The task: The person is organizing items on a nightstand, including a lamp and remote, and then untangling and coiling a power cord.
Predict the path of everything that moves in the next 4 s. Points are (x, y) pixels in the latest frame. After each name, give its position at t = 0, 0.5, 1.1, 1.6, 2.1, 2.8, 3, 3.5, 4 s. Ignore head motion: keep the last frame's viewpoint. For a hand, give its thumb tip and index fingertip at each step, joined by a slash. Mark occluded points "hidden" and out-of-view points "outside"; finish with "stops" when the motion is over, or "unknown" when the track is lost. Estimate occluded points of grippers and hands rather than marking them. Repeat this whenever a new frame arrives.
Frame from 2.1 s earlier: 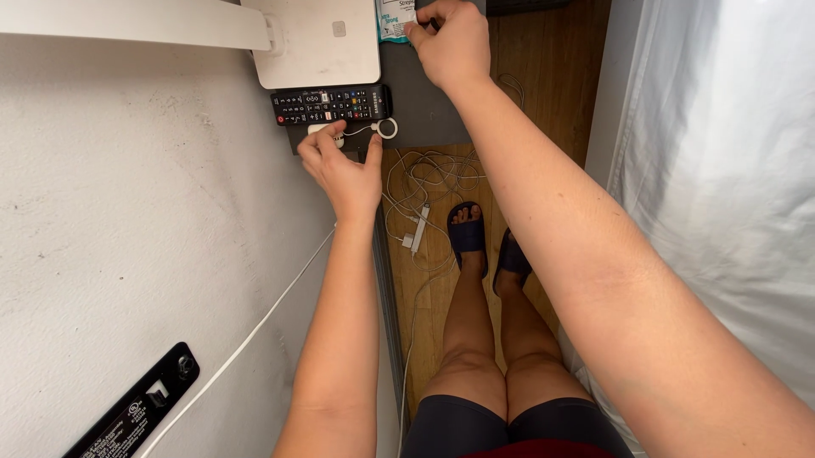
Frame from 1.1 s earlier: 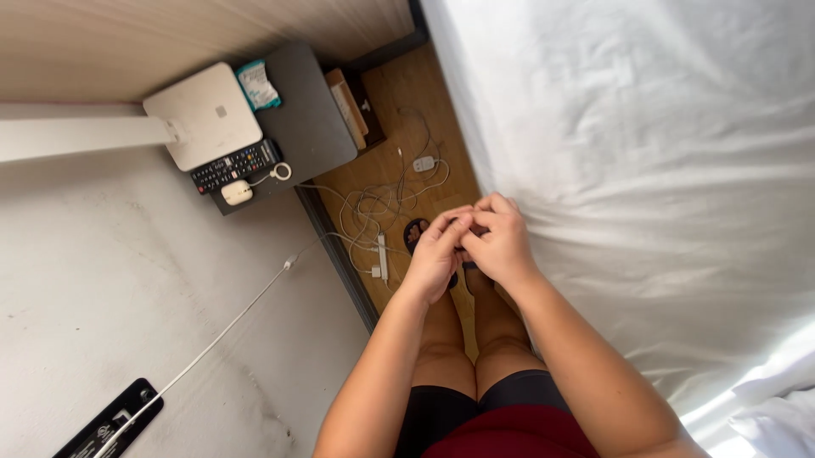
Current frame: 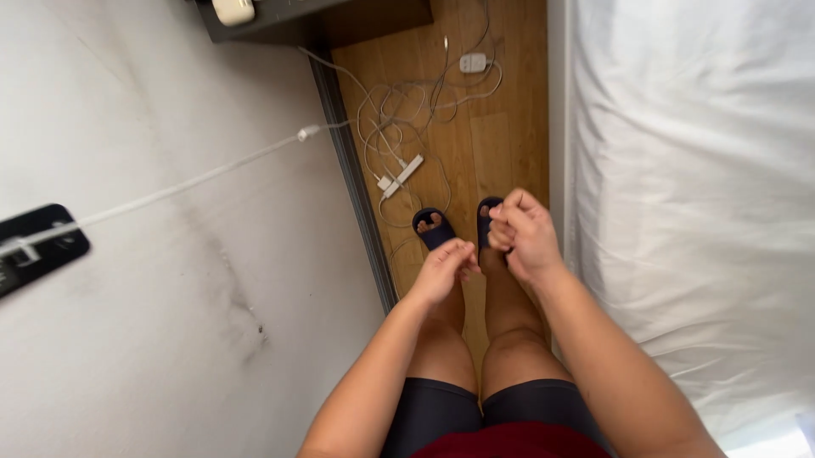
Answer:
white square charger with long cable: (383, 183) (383, 183) (395, 185) (410, 209) (398, 223) (375, 273) (411, 279) (380, 258) outside
white power strip: (402, 176) (402, 176) (415, 169) (419, 186) (415, 197) (393, 158) stops
left hand: (467, 248)/(470, 258) (380, 192)/(379, 192) (392, 176)/(386, 180) (411, 205)/(412, 204) (408, 218)/(403, 216) (377, 270)/(358, 272) (416, 315)/(412, 343) outside outside
right hand: (499, 209)/(514, 218) (439, 186)/(439, 180) (397, 186)/(406, 183) (409, 196)/(413, 203) (407, 205)/(406, 213) (397, 220)/(426, 160) (387, 211)/(414, 162) (511, 267)/(505, 266) outside

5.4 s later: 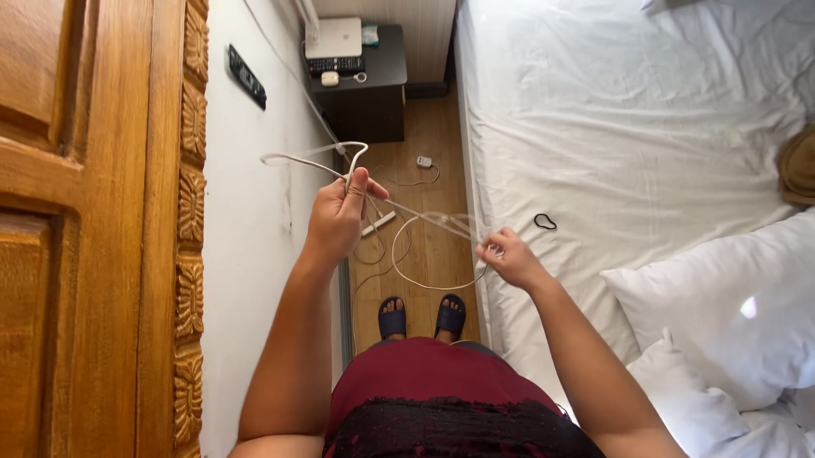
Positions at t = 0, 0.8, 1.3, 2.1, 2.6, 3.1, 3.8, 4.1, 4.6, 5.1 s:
white square charger with long cable: (401, 210) (436, 239) (426, 276) (396, 258) (400, 221) (399, 213) (430, 224) (403, 204) (406, 239) (439, 215)
left hand: (356, 167)/(381, 192) (471, 253)/(474, 245) (463, 272)/(427, 296) (415, 204)/(419, 200) (407, 210)/(409, 197) (401, 163)/(407, 186) (417, 180)/(429, 201) (380, 151)/(404, 151) (415, 187)/(443, 196) (440, 197)/(454, 204)
right hand: (476, 249)/(484, 249) (473, 234)/(460, 233) (518, 177)/(516, 170) (461, 240)/(443, 193) (502, 195)/(497, 218) (455, 231)/(448, 238) (478, 203)/(468, 204) (496, 263)/(486, 266) (446, 215)/(438, 227) (434, 231)/(429, 230)

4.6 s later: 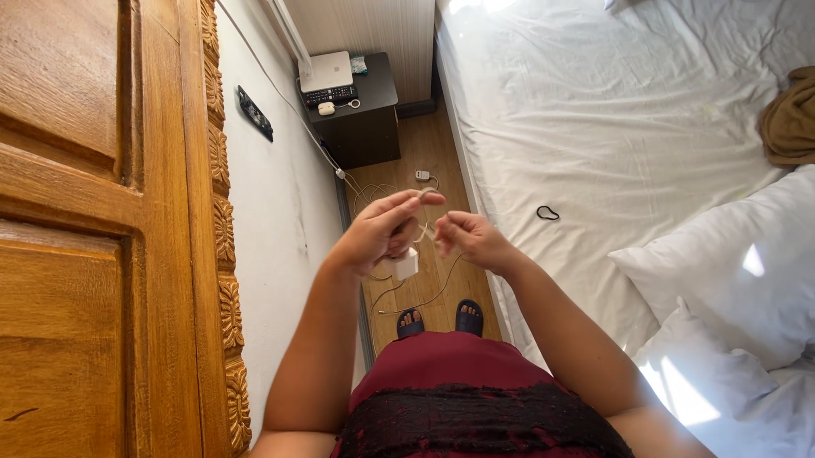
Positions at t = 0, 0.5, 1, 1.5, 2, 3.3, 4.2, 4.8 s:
white square charger with long cable: (410, 249) (437, 223) (419, 239) (435, 230) (412, 225) (396, 190) (427, 224) (427, 219)
left hand: (413, 199)/(438, 204) (436, 205)/(449, 210) (408, 203)/(421, 222) (435, 207)/(445, 188) (409, 190)/(426, 178) (395, 184)/(412, 178) (412, 175)/(427, 206) (419, 187)/(418, 219)
right hand: (443, 223)/(438, 236) (435, 239)/(429, 238) (500, 187)/(495, 179) (445, 249)/(456, 253) (437, 253)/(438, 260) (420, 241)/(430, 252) (455, 157)/(454, 179) (451, 168)/(448, 179)

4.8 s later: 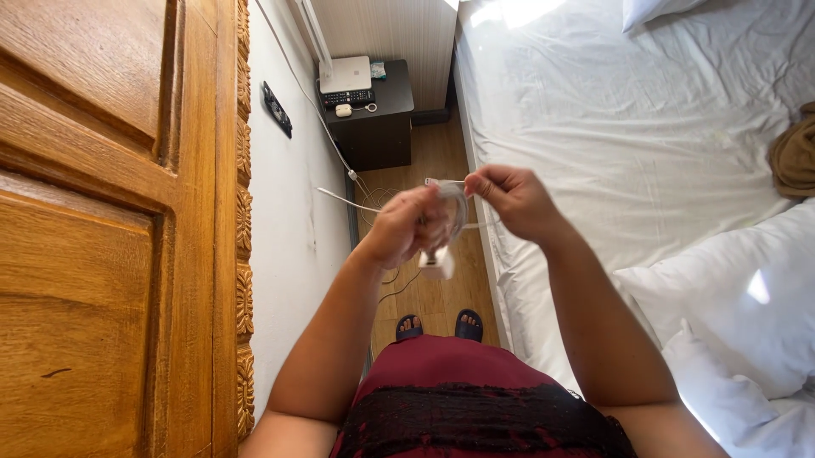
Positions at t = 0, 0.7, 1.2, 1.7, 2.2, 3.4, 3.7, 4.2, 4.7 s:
white square charger with long cable: (444, 229) (431, 243) (392, 208) (431, 230) (435, 222) (412, 209) (424, 213) (423, 215) (434, 192)
left hand: (440, 198)/(436, 229) (427, 193)/(418, 242) (364, 159)/(365, 186) (414, 180)/(416, 194) (427, 179)/(426, 196) (382, 171)/(390, 191) (399, 171)/(407, 189) (393, 177)/(399, 204) (442, 200)/(431, 186)
right hand: (471, 181)/(467, 192) (481, 200)/(479, 213) (498, 219)/(491, 230) (484, 174)/(467, 192) (453, 201)/(436, 224) (505, 180)/(510, 183) (472, 190)/(462, 191) (442, 235)/(421, 227) (448, 199)/(438, 210)

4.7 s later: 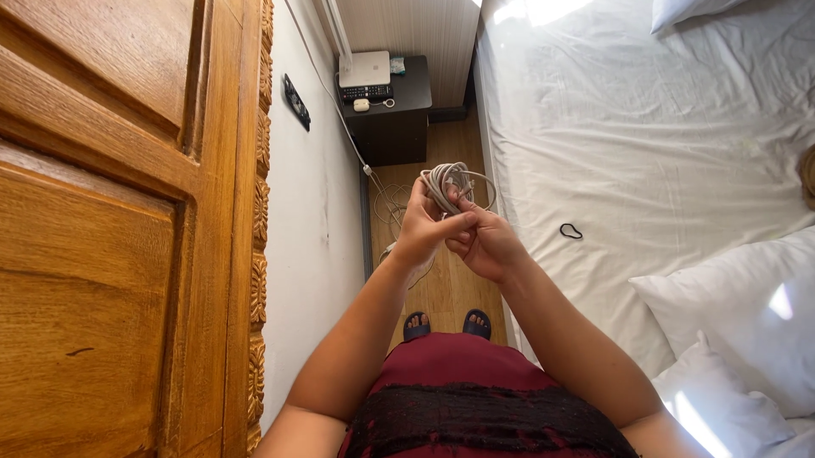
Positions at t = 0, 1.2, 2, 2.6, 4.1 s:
white square charger with long cable: (448, 191) (437, 200) (486, 200) (515, 165) (420, 85)
left hand: (456, 199)/(446, 184) (419, 171)/(427, 184) (488, 178)/(483, 186) (523, 169)/(511, 148) (410, 160)/(389, 158)
right hand: (462, 199)/(452, 209) (461, 220)/(445, 216) (489, 203)/(490, 213) (521, 149)/(515, 160) (582, 224)/(592, 210)

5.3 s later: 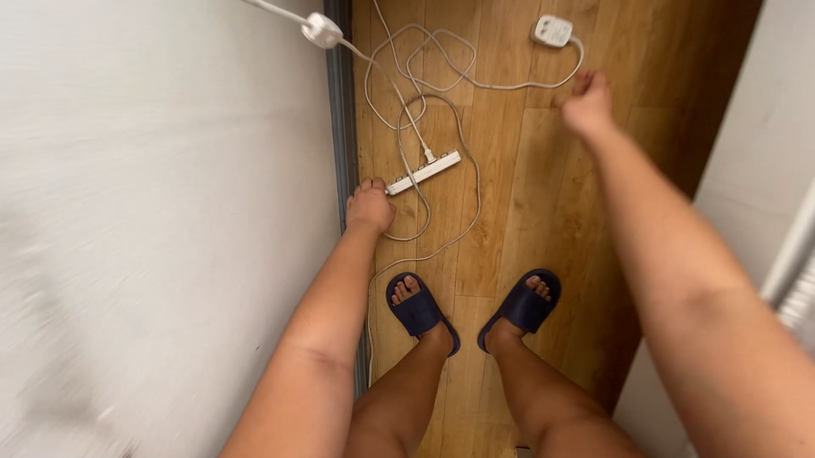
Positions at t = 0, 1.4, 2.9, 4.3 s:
white power strip: (423, 173) (370, 444) (336, 353) outside
white rounded plug adapter with thin cord: (553, 31) outside outside outside
left hand: (387, 205)/(381, 184) outside (310, 409)/(332, 420) outside
right hand: (557, 98)/(584, 72) outside outside outside

